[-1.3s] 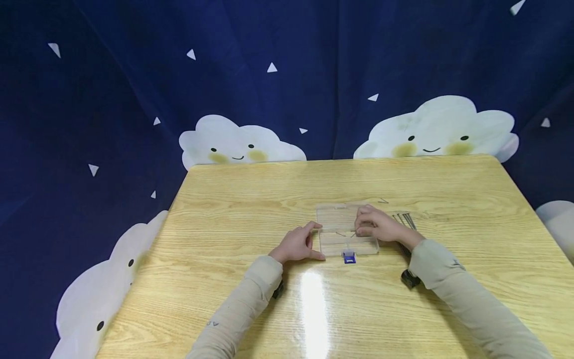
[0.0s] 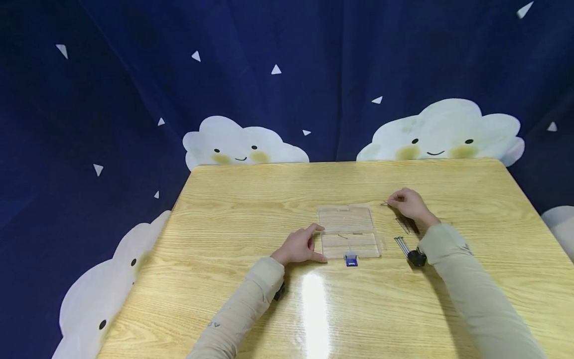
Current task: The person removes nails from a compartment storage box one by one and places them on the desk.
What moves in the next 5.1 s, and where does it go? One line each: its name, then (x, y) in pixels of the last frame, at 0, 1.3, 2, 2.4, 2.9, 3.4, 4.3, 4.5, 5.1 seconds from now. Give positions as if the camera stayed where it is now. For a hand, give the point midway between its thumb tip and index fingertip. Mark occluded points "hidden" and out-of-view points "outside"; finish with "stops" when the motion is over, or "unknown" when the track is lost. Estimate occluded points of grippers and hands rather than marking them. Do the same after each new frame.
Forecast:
small metal nail: (343, 236) (343, 236) (343, 236) (343, 236) (340, 237) (342, 238) (340, 238) (340, 239) (353, 221)
right hand: (390, 201) (369, 219) (349, 237) (347, 238) (342, 237) (343, 238) (341, 241) (341, 241) (354, 218)

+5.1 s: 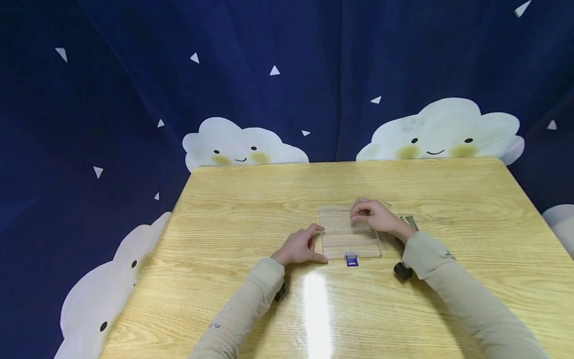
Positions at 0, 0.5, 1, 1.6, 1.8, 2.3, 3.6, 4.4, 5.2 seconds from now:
small metal nail: (352, 221) (370, 209) (381, 204) stops
right hand: (353, 218) (371, 204) (384, 199) (380, 207) (377, 213) (370, 232) (356, 236) stops

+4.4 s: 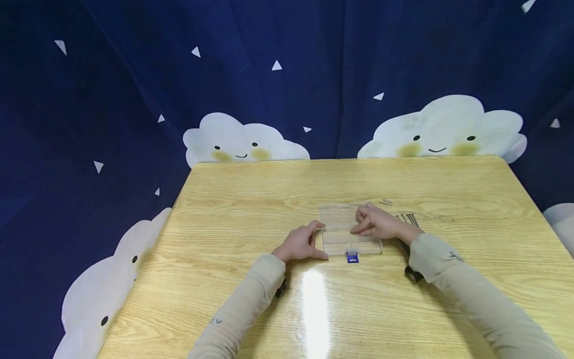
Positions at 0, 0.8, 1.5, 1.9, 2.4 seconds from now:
small metal nail: (355, 232) (354, 232) (359, 223) (368, 213) (380, 202)
right hand: (357, 234) (355, 232) (362, 222) (372, 211) (384, 199)

